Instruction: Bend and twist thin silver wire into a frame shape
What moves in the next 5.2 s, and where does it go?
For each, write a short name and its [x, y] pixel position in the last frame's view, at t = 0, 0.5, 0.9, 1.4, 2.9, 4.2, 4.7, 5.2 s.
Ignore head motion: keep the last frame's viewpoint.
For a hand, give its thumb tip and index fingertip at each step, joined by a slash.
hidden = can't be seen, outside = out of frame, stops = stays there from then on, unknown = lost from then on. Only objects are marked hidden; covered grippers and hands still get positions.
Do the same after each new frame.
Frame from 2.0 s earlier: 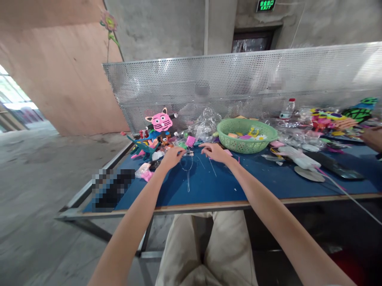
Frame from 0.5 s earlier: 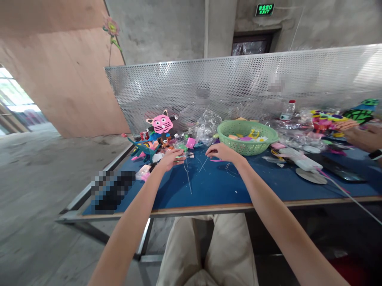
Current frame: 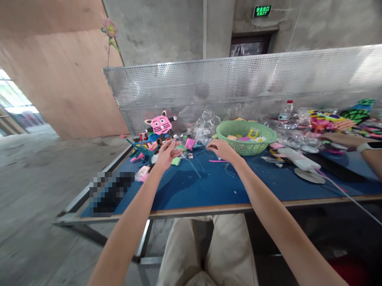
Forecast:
thin silver wire frame: [190, 158] [188, 152] [188, 151] [187, 150] [193, 152] [197, 141] [196, 146] [199, 144]
left hand: [175, 141]/[175, 141] [179, 142]/[178, 142] [181, 144]/[181, 142] [181, 144]/[182, 140] [129, 184]/[110, 179] [197, 148]/[197, 152] [196, 145]/[196, 146] [196, 145]/[196, 146]
right hand: [209, 148]/[206, 150] [199, 150]/[197, 152] [194, 155]/[194, 156] [192, 155]/[190, 153] [195, 154]/[195, 156] [204, 142]/[203, 146] [200, 146]/[202, 152] [203, 143]/[203, 147]

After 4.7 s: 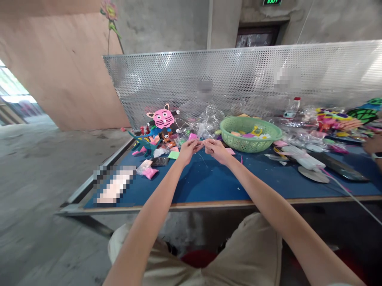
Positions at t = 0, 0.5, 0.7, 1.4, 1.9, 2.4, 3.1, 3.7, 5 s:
left hand: [199, 140]/[200, 141] [200, 140]/[199, 141] [200, 140]/[199, 141] [202, 143]/[202, 150] [201, 141]/[201, 146] [200, 139]/[201, 140] [213, 150]/[214, 151] [207, 144]/[206, 147] [201, 139]/[201, 137]
right hand: [205, 141]/[206, 147] [208, 138]/[207, 142] [208, 138]/[207, 142] [204, 142]/[204, 148] [202, 145]/[199, 147] [208, 140]/[202, 140] [209, 138]/[204, 137] [208, 140]/[202, 134] [205, 135]/[202, 142]

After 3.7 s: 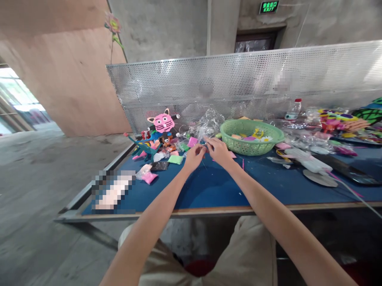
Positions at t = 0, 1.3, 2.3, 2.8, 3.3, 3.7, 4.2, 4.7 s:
left hand: [207, 147]/[206, 150] [200, 142]/[201, 141] [199, 142]/[201, 142] [200, 141]/[200, 142] [200, 142]/[200, 139] [199, 141]/[200, 141] [194, 142]/[195, 142] [197, 144]/[197, 145]
right hand: [208, 144]/[202, 138] [205, 139]/[202, 146] [211, 136]/[208, 140] [208, 139]/[206, 138] [205, 141]/[204, 145] [204, 141]/[201, 144] [208, 142]/[204, 141] [210, 141]/[208, 139]

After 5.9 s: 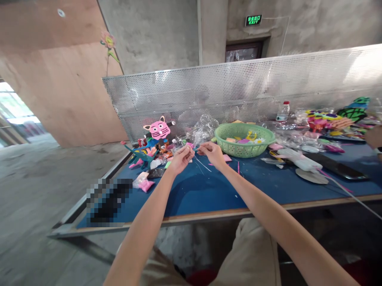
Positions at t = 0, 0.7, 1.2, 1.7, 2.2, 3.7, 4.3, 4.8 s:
right hand: [199, 147]/[201, 148] [194, 154]/[193, 155] [195, 155]/[196, 156] [198, 150]/[198, 149] [203, 145]/[198, 149] [202, 148]/[203, 151] [203, 150]/[203, 155] [205, 145]/[205, 149]

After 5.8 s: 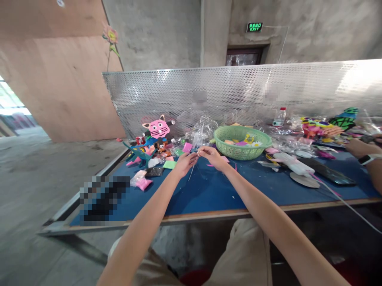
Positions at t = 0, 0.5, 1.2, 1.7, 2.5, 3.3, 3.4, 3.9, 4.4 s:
thin silver wire frame: [197, 152] [198, 144] [202, 147] [202, 146] [196, 147] [197, 145] [197, 144] [196, 145] [195, 147]
left hand: [196, 153]/[195, 153] [187, 146]/[181, 143] [190, 146]/[194, 147] [197, 148]/[201, 149] [189, 143]/[190, 147] [190, 146]/[192, 148] [189, 145]/[192, 148] [194, 148]/[190, 144] [201, 155]/[195, 147]
right hand: [199, 152]/[199, 155] [203, 147]/[203, 150] [206, 145]/[206, 148] [206, 146]/[205, 149] [203, 148]/[203, 151] [202, 147]/[203, 150] [202, 147]/[202, 150] [201, 147]/[200, 150] [200, 148]/[198, 150]

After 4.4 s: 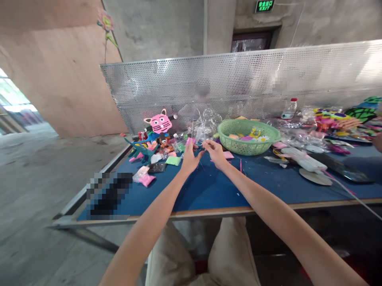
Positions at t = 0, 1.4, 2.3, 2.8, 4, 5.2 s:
thin silver wire frame: [198, 143] [200, 144] [194, 147] [190, 146] [191, 146] [195, 148]
left hand: [205, 151]/[198, 143] [202, 149]/[197, 141] [192, 142]/[191, 142] unknown
right hand: [203, 144]/[202, 146] [203, 146]/[201, 148] [197, 149]/[196, 151] [198, 152]/[197, 153] [198, 153]/[195, 154] [198, 151]/[196, 148]

